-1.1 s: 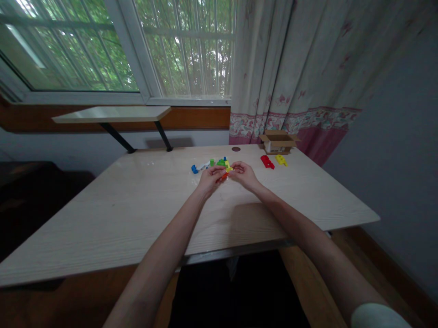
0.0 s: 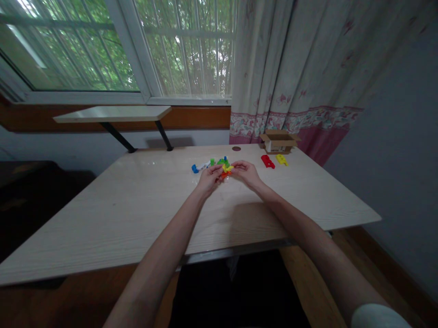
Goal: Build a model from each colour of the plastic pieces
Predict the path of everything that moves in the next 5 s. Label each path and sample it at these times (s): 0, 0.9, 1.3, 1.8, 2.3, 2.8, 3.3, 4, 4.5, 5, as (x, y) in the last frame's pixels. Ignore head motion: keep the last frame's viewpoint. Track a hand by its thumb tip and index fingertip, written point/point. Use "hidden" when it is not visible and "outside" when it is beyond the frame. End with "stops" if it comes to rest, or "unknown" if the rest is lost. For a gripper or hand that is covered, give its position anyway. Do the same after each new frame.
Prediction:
small yellow plastic piece: (228, 169) (229, 169) (232, 168) (280, 164) (285, 165) stops
left hand: (225, 169)/(225, 167) (227, 170)/(226, 170) (228, 169)/(227, 171) (216, 171)/(217, 173) (216, 172)/(217, 173) (216, 172)/(218, 173) (216, 172)/(218, 173) (217, 172)/(218, 174) (214, 171)/(215, 172) (208, 169)/(210, 170)
right hand: (230, 171)/(232, 165) (231, 169)/(230, 166) (236, 170)/(235, 166) (280, 165)/(281, 164) (289, 168)/(287, 165) (290, 167)/(286, 165) (292, 166)/(287, 165) (291, 166)/(287, 165) (288, 159)/(283, 158) (253, 166)/(248, 166)

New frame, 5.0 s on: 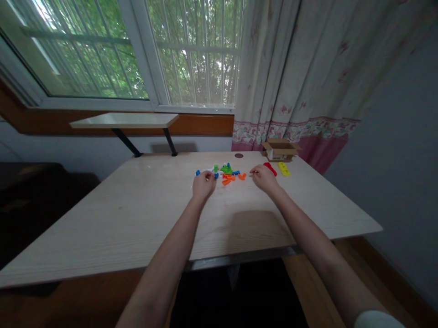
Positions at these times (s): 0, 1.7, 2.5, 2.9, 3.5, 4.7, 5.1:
blue plastic block piece: (198, 173) hidden (218, 184) stops
right hand: (256, 174)/(251, 174) (245, 180)/(241, 181) stops

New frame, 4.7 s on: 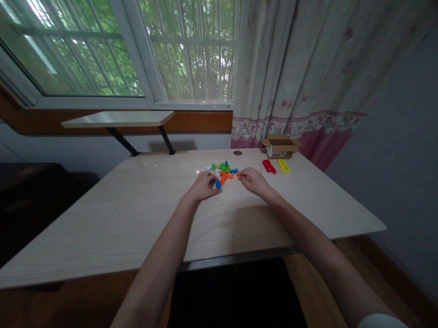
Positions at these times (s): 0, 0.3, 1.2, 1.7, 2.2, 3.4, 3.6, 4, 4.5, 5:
blue plastic block piece: (218, 185) (218, 185) (228, 175) (233, 172) (232, 174) stops
left hand: (220, 191)/(218, 182) (219, 190)/(220, 182) (229, 181)/(228, 172) stops
right hand: (242, 177)/(237, 177) (242, 177)/(237, 177) (229, 181)/(230, 179) (237, 172)/(236, 170) (235, 174)/(233, 172) (232, 178)/(233, 173) stops

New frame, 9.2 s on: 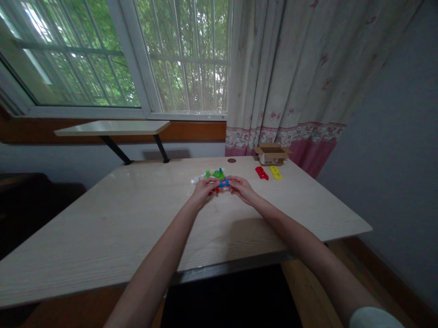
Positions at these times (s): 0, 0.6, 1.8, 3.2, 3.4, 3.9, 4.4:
blue plastic block piece: (224, 183) (225, 184) (224, 183) (224, 183) (224, 184) (227, 181) (271, 161)
right hand: (229, 183)/(226, 180) (229, 183)/(226, 180) (228, 185)/(227, 180) (228, 183)/(228, 179) (228, 182)/(228, 180) (225, 188)/(226, 179) (268, 161)/(270, 160)

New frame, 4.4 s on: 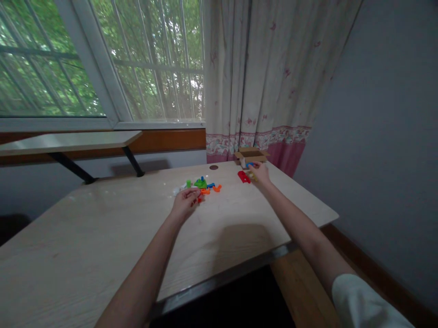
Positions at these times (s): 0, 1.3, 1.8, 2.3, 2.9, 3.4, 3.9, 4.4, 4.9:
blue plastic block piece: (250, 166) (265, 171) stops
blue plastic bar piece: hidden hidden hidden hidden (189, 197) (194, 190) (201, 196) (202, 193) (204, 192)
blue plastic notched piece: (211, 185) (211, 185) (211, 185) (211, 185) (210, 187) (209, 186) (206, 193) (207, 190) (209, 189)
left hand: (202, 192)/(200, 192) (200, 191)/(198, 192) (200, 191)/(198, 192) (196, 189)/(193, 190) (189, 199)/(191, 196) (194, 188)/(195, 188) (203, 190)/(203, 194) (200, 190)/(201, 190) (202, 194)/(203, 190)
right hand: (248, 166)/(250, 164) (266, 173)/(265, 171) (267, 172)/(266, 170) unknown

